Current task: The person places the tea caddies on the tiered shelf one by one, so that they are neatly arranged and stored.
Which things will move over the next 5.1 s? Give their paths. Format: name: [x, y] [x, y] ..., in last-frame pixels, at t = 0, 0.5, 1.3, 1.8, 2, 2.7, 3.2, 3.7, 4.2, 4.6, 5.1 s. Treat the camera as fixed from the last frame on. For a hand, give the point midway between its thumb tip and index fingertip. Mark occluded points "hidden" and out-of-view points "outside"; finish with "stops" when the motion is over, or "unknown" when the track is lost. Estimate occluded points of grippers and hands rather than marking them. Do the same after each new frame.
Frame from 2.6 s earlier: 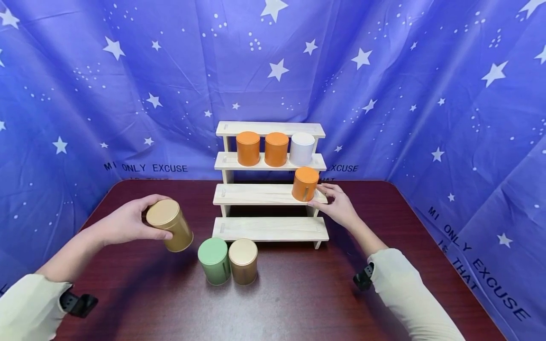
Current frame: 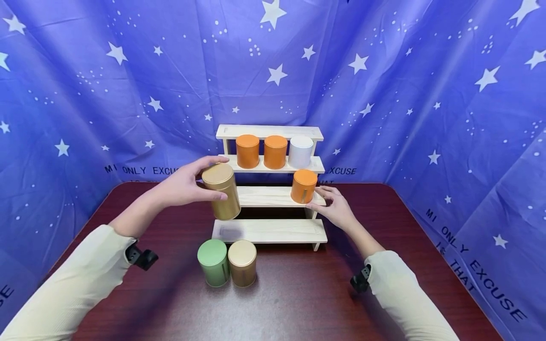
tall gold tea caddy: [222, 191] [231, 188] [241, 179] [247, 177] [250, 176] [261, 177] [265, 178] [270, 178] [272, 179] stops
left hand: [230, 178] [240, 175] [251, 166] [257, 163] [261, 163] [273, 164] [277, 166] [282, 167] [284, 166] [286, 167] [288, 170]

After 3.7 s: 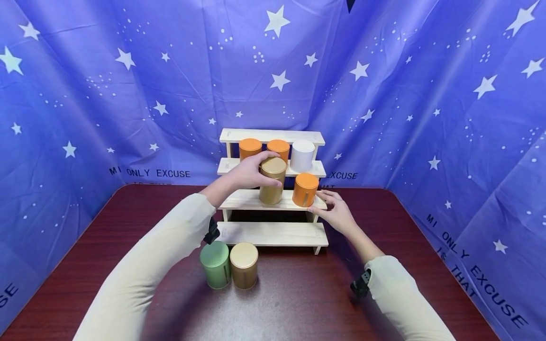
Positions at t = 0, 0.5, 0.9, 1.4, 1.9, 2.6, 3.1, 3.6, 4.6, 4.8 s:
left hand: [284, 170] [286, 170] [288, 170] [290, 173] [292, 172] [291, 171] [286, 171] [271, 171] [238, 190] [234, 199]

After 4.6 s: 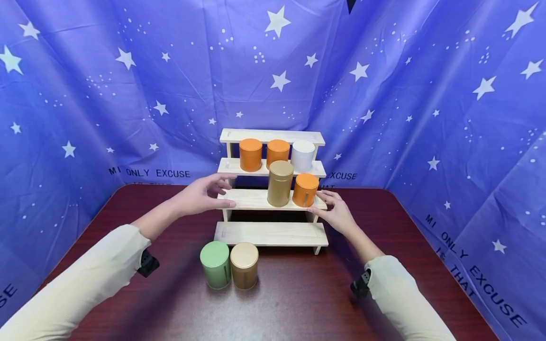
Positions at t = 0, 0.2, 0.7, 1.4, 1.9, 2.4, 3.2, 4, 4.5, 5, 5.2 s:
green tea caddy: [216, 265] [216, 265] [216, 265] [216, 265] [216, 265] [216, 265] [214, 263] [204, 251] [199, 241] [201, 226] [203, 223]
left hand: [238, 190] [234, 199] [226, 227] [222, 252] [223, 261] [224, 264] [221, 264] [210, 252] [205, 239] [207, 224] [208, 220]

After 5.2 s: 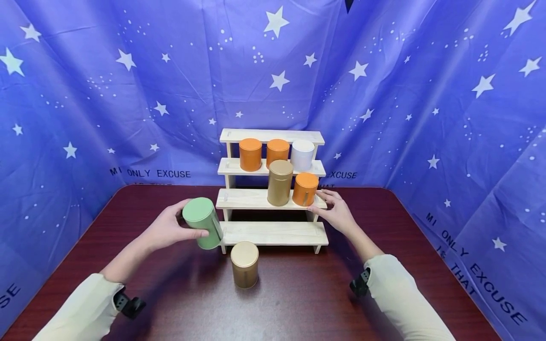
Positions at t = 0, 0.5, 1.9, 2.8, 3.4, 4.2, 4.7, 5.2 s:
green tea caddy: [203, 223] [206, 217] [226, 181] [246, 179] [248, 179] [253, 182] stops
left hand: [209, 219] [211, 211] [231, 173] [252, 170] [254, 170] [258, 173] [257, 173] [251, 177]

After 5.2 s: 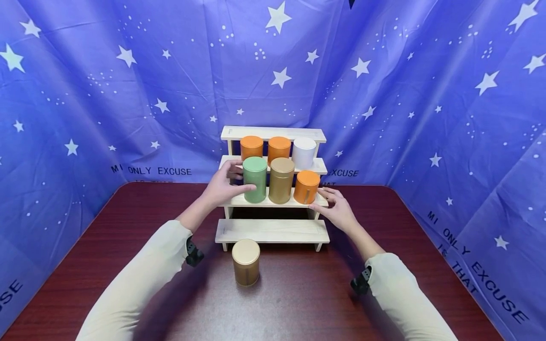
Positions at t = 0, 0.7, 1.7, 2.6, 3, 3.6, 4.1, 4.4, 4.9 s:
gold tea caddy with lettering: [246, 262] [246, 262] [246, 262] [246, 262] [246, 261] [246, 262] [247, 258] [247, 251] [246, 235]
left hand: [252, 175] [243, 190] [244, 229] [249, 259] [252, 262] [254, 263] [254, 258] [254, 250] [254, 232]

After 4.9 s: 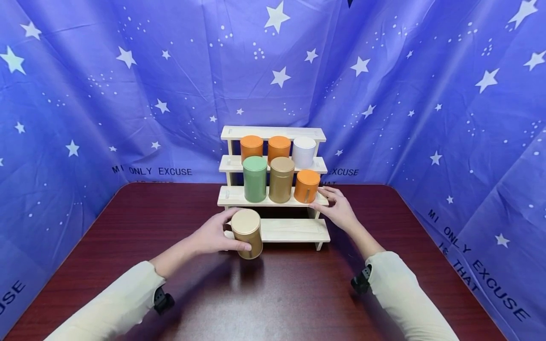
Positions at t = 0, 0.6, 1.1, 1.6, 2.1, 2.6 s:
gold tea caddy with lettering: [247, 234] [249, 215] [252, 212] stops
left hand: [254, 231] [256, 212] [259, 208] stops

